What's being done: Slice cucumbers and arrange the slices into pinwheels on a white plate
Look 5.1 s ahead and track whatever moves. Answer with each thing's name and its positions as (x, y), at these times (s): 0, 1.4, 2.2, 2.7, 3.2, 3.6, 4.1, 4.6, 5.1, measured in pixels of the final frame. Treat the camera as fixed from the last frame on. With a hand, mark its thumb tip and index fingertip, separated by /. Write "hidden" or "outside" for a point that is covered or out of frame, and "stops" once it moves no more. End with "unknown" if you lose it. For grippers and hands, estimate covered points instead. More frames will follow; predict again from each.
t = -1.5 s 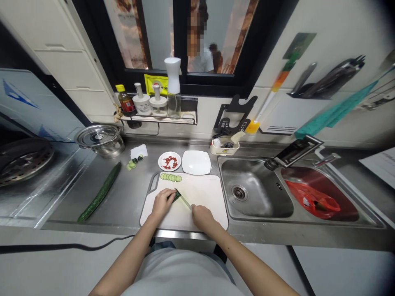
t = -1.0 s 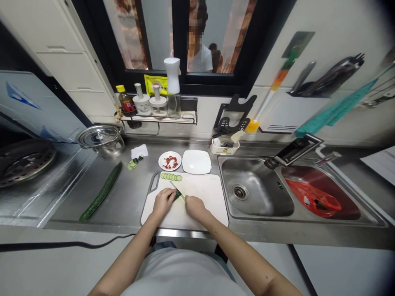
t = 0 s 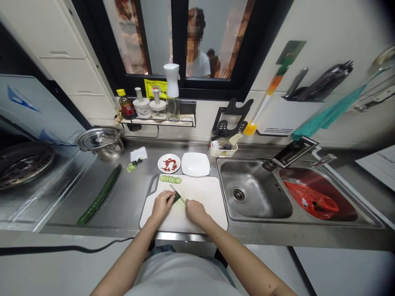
kitchen knife: (181, 198) (195, 203) (200, 207) (202, 205) (202, 201) stops
cut half cucumber: (175, 198) (174, 196) (173, 200) (173, 200) (173, 200) (171, 200) (155, 190) (141, 185) (142, 185)
thin cucumber slice: hidden (188, 195) (182, 186) (180, 181) stops
left hand: (174, 195)/(177, 194) (179, 193)/(180, 187) (180, 184)/(181, 184) (178, 179)/(178, 179) unknown
right hand: (190, 206)/(187, 205) (202, 212)/(201, 205) (211, 219)/(210, 211) (211, 218)/(209, 211) (209, 211)/(208, 210) (207, 212)/(204, 206) stops

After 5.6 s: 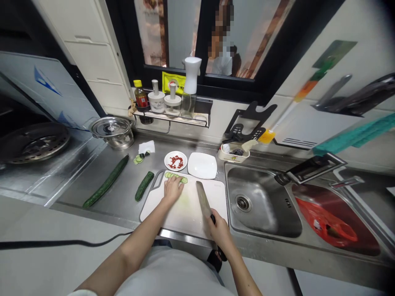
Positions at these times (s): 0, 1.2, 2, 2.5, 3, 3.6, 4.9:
kitchen knife: (205, 203) (197, 208) (189, 210) (188, 208) (187, 205) (187, 203) (190, 209)
thin cucumber slice: (184, 180) (176, 194) stops
left hand: (183, 183)/(182, 178) (176, 190)/(178, 190) (172, 189)/(173, 186) stops
right hand: (208, 214)/(205, 211) (204, 221)/(202, 218) (199, 223)/(196, 221) (199, 223)/(195, 220) (198, 219)/(193, 214) (200, 215)/(195, 212) (204, 223)/(199, 220)

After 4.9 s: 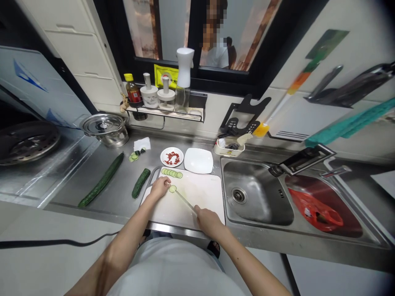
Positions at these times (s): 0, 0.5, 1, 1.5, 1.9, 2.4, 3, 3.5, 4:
kitchen knife: (188, 203) (189, 205) (197, 203) (198, 202) stops
thin cucumber slice: (173, 189) (173, 189) (173, 188) (174, 188) (174, 189) (164, 179) hidden hidden (164, 178)
thin cucumber slice: (180, 175) (180, 175) (180, 175) (180, 175) (180, 175) (180, 175) (180, 175) (180, 175) (177, 187)
left hand: (169, 185)/(170, 183) (168, 184)/(170, 182) (170, 187)/(171, 185) (171, 188)/(172, 185) (170, 186)/(172, 186) (160, 178)/(162, 176) (174, 177)/(175, 174) (179, 176)/(179, 174) (174, 184)/(176, 184)

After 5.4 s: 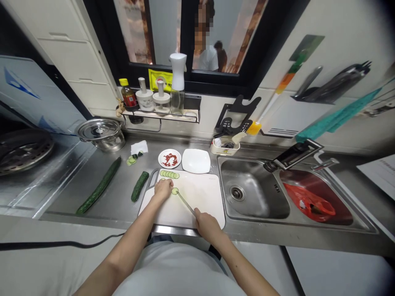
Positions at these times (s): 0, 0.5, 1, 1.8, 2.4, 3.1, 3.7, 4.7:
kitchen knife: (188, 205) (188, 203) (186, 201) (186, 202) (186, 201) (188, 204) (186, 202) (203, 199)
right hand: (200, 219)/(196, 216) (200, 215)/(195, 213) (198, 213)/(193, 211) (199, 213)/(193, 209) (199, 212)/(193, 209) (200, 216)/(196, 214) (198, 215)/(194, 212) (210, 213)/(208, 211)

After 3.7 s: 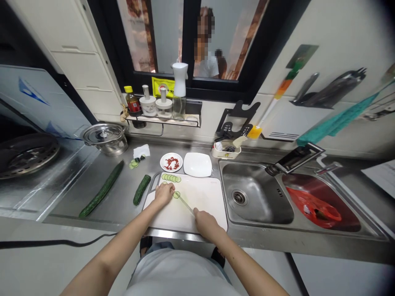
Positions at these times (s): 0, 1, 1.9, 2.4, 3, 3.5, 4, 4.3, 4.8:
kitchen knife: (188, 206) (204, 203) (204, 201) stops
thin cucumber slice: (177, 195) (177, 194) (165, 188) hidden hidden hidden hidden hidden hidden
thin cucumber slice: (178, 179) (178, 179) (178, 179) (178, 179) (178, 179) (178, 179) (178, 179) (178, 179) (181, 190)
left hand: (172, 190)/(173, 191) (176, 194)/(175, 194) (161, 186)/(162, 187) (176, 181)/(176, 177) (178, 180)/(178, 177) (178, 180)/(178, 177) (178, 180)/(177, 177) (178, 180)/(179, 178) (180, 188)/(183, 186)
right hand: (200, 219)/(195, 216) (211, 217)/(209, 216) (211, 213)/(210, 212) stops

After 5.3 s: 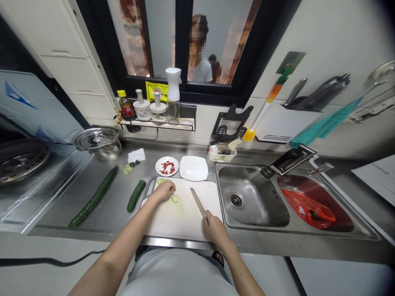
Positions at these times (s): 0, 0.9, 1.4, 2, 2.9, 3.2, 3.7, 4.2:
kitchen knife: (199, 204) (188, 211) stops
right hand: (207, 217)/(205, 218) (201, 223)/(197, 222) (200, 221)/(195, 219) stops

